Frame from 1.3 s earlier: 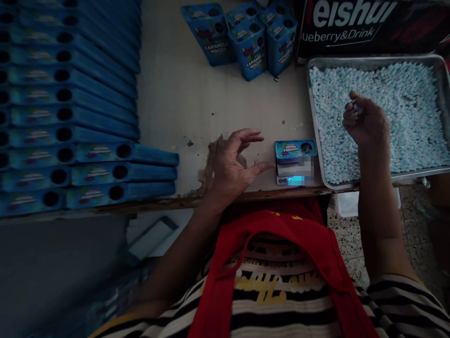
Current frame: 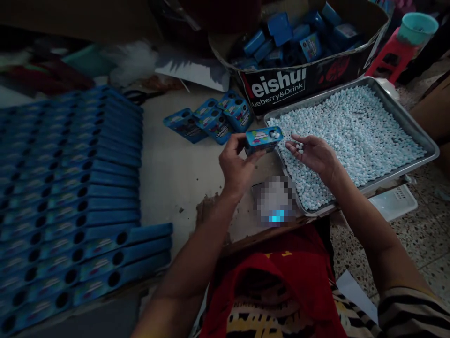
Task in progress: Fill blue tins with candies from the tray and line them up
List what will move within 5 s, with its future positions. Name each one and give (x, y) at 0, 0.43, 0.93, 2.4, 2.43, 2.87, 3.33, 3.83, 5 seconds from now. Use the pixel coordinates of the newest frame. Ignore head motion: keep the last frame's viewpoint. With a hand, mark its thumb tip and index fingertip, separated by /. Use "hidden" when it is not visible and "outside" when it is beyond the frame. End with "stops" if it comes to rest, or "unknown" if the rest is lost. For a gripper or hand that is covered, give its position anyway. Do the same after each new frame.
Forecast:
blue candy tin: (263, 140) (258, 193) (263, 194) (263, 194) (263, 194) (263, 194) (263, 194) (263, 194) (127, 216)
handful of pale blue candies: (298, 146) (301, 145) (307, 138) hidden hidden hidden hidden hidden hidden
left hand: (266, 148)/(249, 140) (267, 199)/(252, 193) (230, 208)/(219, 193) (245, 208)/(236, 192) (245, 208)/(236, 192) (242, 208)/(235, 193) (244, 203)/(234, 188) (262, 202)/(250, 179) (121, 220)/(141, 201)
right hand: (297, 140)/(294, 132) (293, 133)/(295, 134) (298, 126)/(301, 127) (262, 194)/(259, 189) (262, 192)/(258, 188) (255, 187)/(255, 181) (294, 147)/(295, 139) (315, 142)/(320, 141) (209, 114)/(222, 116)

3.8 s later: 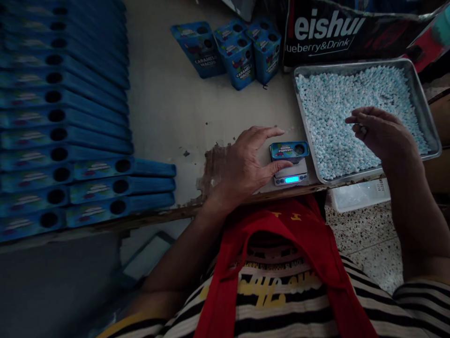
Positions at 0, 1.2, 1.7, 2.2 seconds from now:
blue candy tin: (290, 152) (125, 143) (154, 153) (154, 153)
blue candy tin: (240, 63) (244, 61) (299, 147) (288, 156)
left hand: (289, 161)/(282, 134) (123, 143)/(144, 129) (153, 154)/(160, 142) (190, 154)/(187, 122)
right hand: (351, 114)/(356, 115) (237, 47)/(253, 54) (298, 141)/(300, 146) (342, 147)/(346, 138)

